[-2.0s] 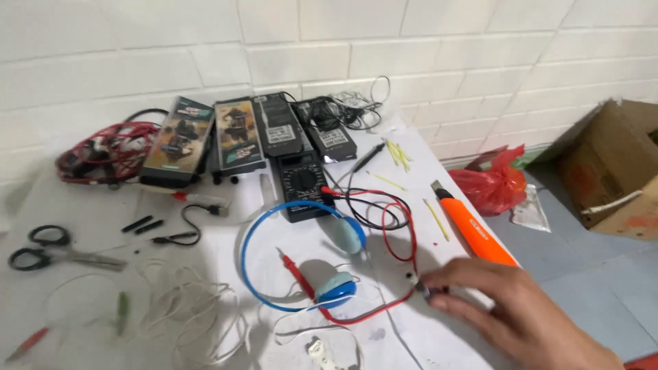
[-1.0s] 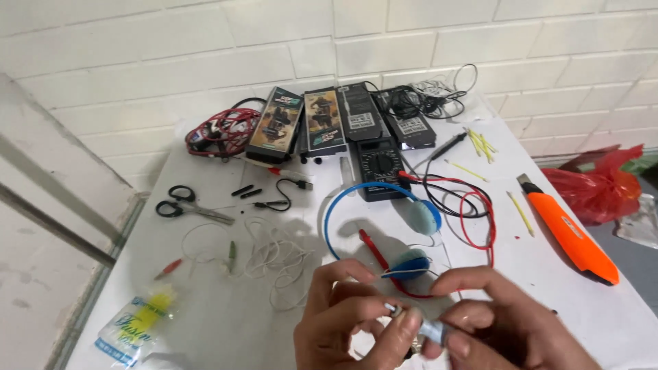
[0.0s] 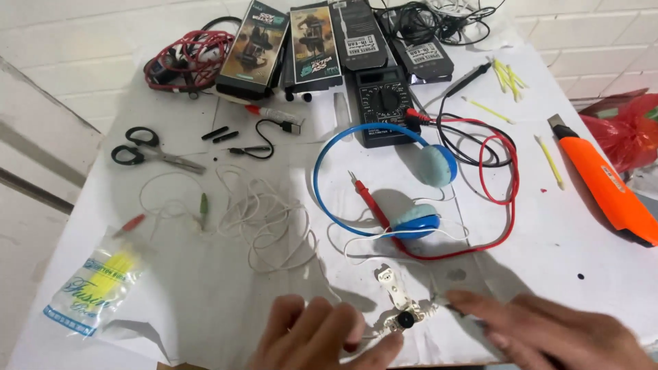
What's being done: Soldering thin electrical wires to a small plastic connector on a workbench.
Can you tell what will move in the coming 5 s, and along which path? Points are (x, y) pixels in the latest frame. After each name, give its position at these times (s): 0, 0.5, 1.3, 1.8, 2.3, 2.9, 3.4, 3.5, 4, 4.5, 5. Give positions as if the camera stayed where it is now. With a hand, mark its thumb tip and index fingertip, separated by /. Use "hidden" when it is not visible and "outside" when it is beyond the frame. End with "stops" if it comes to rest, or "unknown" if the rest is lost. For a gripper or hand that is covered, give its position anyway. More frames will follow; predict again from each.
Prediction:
white plastic connector: (391, 285) (391, 285) hidden hidden hidden (370, 274) (385, 249) (387, 241) (396, 227) (398, 232) (396, 226)
light blue pen-shaped tool: (479, 326) hidden hidden hidden hidden (477, 267) (455, 284) (445, 285) (465, 267) (484, 250) hidden
small black and silver tool tip: (448, 304) hidden hidden hidden hidden (427, 237) (406, 257) (402, 256) (424, 236) (446, 216) hidden
left hand: (399, 337)/(356, 356) (361, 312)/(375, 271) (356, 303)/(384, 289) (373, 282)/(366, 283) (385, 223)/(348, 241) (376, 282)/(344, 282) (388, 268)/(382, 254) (390, 260)/(385, 244) (389, 239)/(397, 238) (384, 227)/(390, 238) (386, 217)/(383, 239)
right hand: (494, 340)/(455, 295) (444, 325)/(408, 291) (439, 317)/(405, 288) (428, 326)/(388, 285) unknown

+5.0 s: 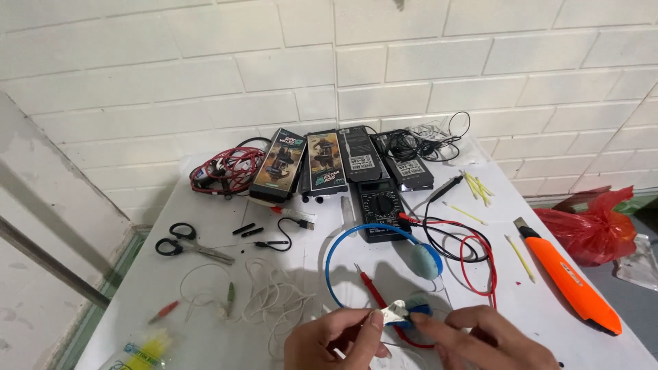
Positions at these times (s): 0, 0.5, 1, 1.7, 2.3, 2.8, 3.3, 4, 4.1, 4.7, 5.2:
white plastic connector: (394, 312) (389, 309) (392, 303) (394, 300) (391, 298) (389, 296) (384, 297) (389, 297) (389, 297) (386, 300) (383, 300)
left hand: (385, 305)/(385, 324) (381, 306)/(388, 325) (380, 309)/(383, 313) (383, 314)/(387, 326) (385, 312)/(393, 306) (376, 303)/(382, 313) (374, 302)/(382, 316) (379, 299)/(390, 323) unknown
right hand: (454, 340)/(415, 320) (437, 361)/(402, 329) (417, 361)/(402, 319) (415, 358)/(405, 316) (409, 325)/(414, 322) (393, 341)/(405, 312) (398, 344)/(408, 317) (406, 357)/(406, 320) (419, 357)/(410, 317) (408, 359)/(405, 316) (412, 357)/(405, 322)

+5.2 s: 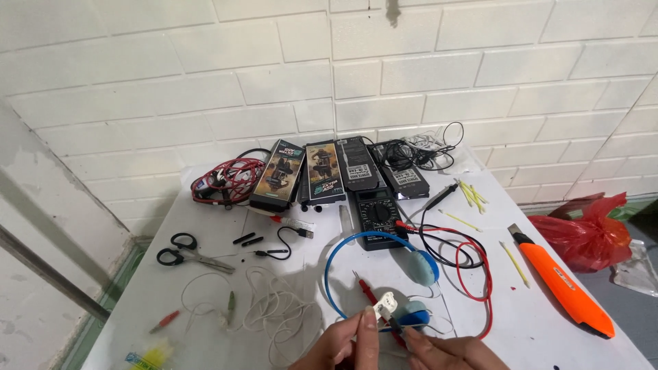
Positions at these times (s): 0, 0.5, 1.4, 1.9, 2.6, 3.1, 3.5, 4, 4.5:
small black and silver tool tip: hidden hidden hidden hidden hidden hidden hidden (398, 301) (388, 319)
left hand: (373, 314)/(387, 325) (373, 309)/(383, 335) (375, 307)/(385, 331) (378, 306)/(384, 324) (372, 301)/(386, 324) (372, 304)/(380, 334) (372, 302)/(384, 324) (370, 301)/(382, 322) (377, 299)/(387, 320)
right hand: (413, 364)/(406, 329) outside/(410, 331) outside/(402, 328) (412, 363)/(403, 327) (413, 358)/(406, 324) outside/(397, 329) (429, 341)/(414, 309) (422, 352)/(408, 318) outside/(402, 328)

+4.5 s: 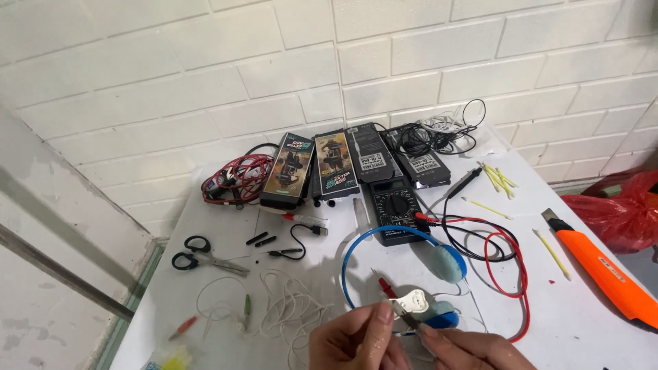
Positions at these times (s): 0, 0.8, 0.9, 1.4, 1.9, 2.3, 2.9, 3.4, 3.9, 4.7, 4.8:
white plastic connector: (409, 303) (384, 305) (383, 305) (372, 300) (380, 306) (387, 307) (383, 305) (382, 302) (356, 290) (360, 290) (384, 298)
light blue pen-shaped tool: hidden hidden hidden (461, 340) (448, 338) (436, 346) (458, 328) (454, 332) (465, 321) (461, 312) (440, 331)
small black and silver tool tip: (407, 319) (419, 303) (416, 307) (418, 300) (402, 310) (403, 324) (416, 300) (410, 303) (420, 290) (425, 287) (409, 308)
left hand: (394, 299)/(406, 321) (371, 294)/(383, 326) (372, 294)/(385, 326) (353, 293)/(368, 308) (364, 285)/(381, 305) (372, 286)/(388, 311) (372, 284)/(389, 317) (371, 280)/(389, 320) (342, 288)/(357, 303) (346, 280)/(353, 316) (356, 285)/(363, 316)
right hand: outside/(423, 328) (460, 365)/(424, 335) (456, 364)/(422, 333) (473, 357)/(434, 322) (441, 357)/(416, 331) (455, 358)/(428, 329) (485, 307)/(464, 285) (490, 331)/(468, 307) (475, 333)/(447, 304) (470, 324)/(459, 290) (455, 336)/(444, 299)

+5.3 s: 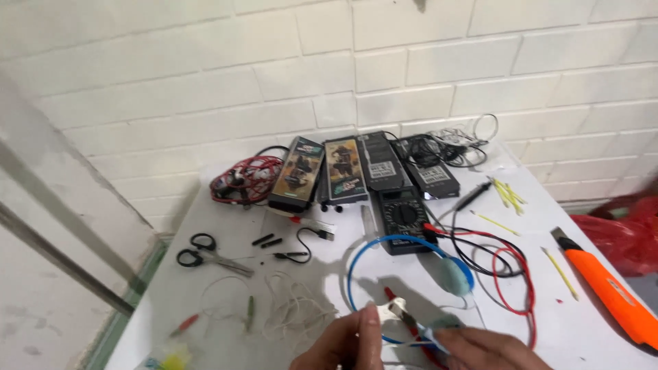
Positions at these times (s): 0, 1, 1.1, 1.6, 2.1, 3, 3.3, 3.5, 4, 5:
white plastic connector: (390, 309) (355, 293) (364, 293) (417, 277) (420, 283) stops
light blue pen-shaped tool: (437, 342) (513, 312) (515, 308) (537, 301) (529, 302) (479, 345) (472, 345) (469, 347) (467, 348) (569, 297)
small black and silver tool tip: (401, 313) (402, 293) (402, 293) (402, 293) (400, 304) (393, 331) (393, 334) (397, 337) (415, 338) (497, 261)
left hand: (371, 291)/(379, 312) (341, 291)/(347, 298) (350, 294)/(354, 292) (415, 261)/(404, 263) (406, 301)/(400, 292) (403, 336)/(403, 326) (402, 339)/(401, 331) (403, 339)/(403, 333) (420, 355)/(411, 329) (409, 284)/(420, 276)
right hand: outside/(420, 344) (497, 305)/(501, 279) (495, 304)/(503, 281) (518, 297)/(525, 277) (513, 303)/(519, 272) (484, 366)/(465, 329) (475, 359)/(460, 329) (473, 355)/(461, 330) (473, 358)/(461, 339) (556, 293)/(556, 274)

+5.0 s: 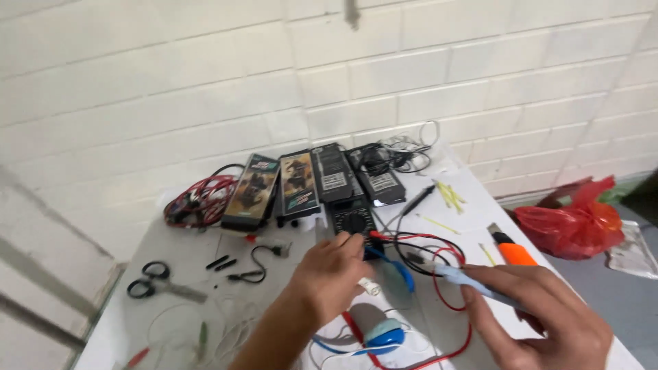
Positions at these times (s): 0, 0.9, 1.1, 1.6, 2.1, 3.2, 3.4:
white plastic connector: (368, 287) (362, 285) (361, 285) (359, 285) (345, 327) (356, 334) (359, 337)
light blue pen-shaped tool: (478, 287) (474, 292) (468, 292) (460, 295) (415, 332) (397, 345) (405, 342)
small black and silver tool tip: (419, 260) (417, 269) (414, 270) (407, 275) (366, 323) (350, 342) (359, 341)
left hand: (359, 288)/(371, 280) (351, 293)/(355, 278) (351, 295)/(355, 279) (348, 298)/(347, 284) (338, 340)/(338, 320) (348, 353)/(355, 332) (352, 357)/(357, 334)
right hand: (469, 284)/(467, 267) (467, 290)/(464, 275) (463, 293)/(459, 277) (451, 295)/(447, 279) (410, 341)/(408, 322) (402, 359)/(391, 338) (406, 354)/(397, 335)

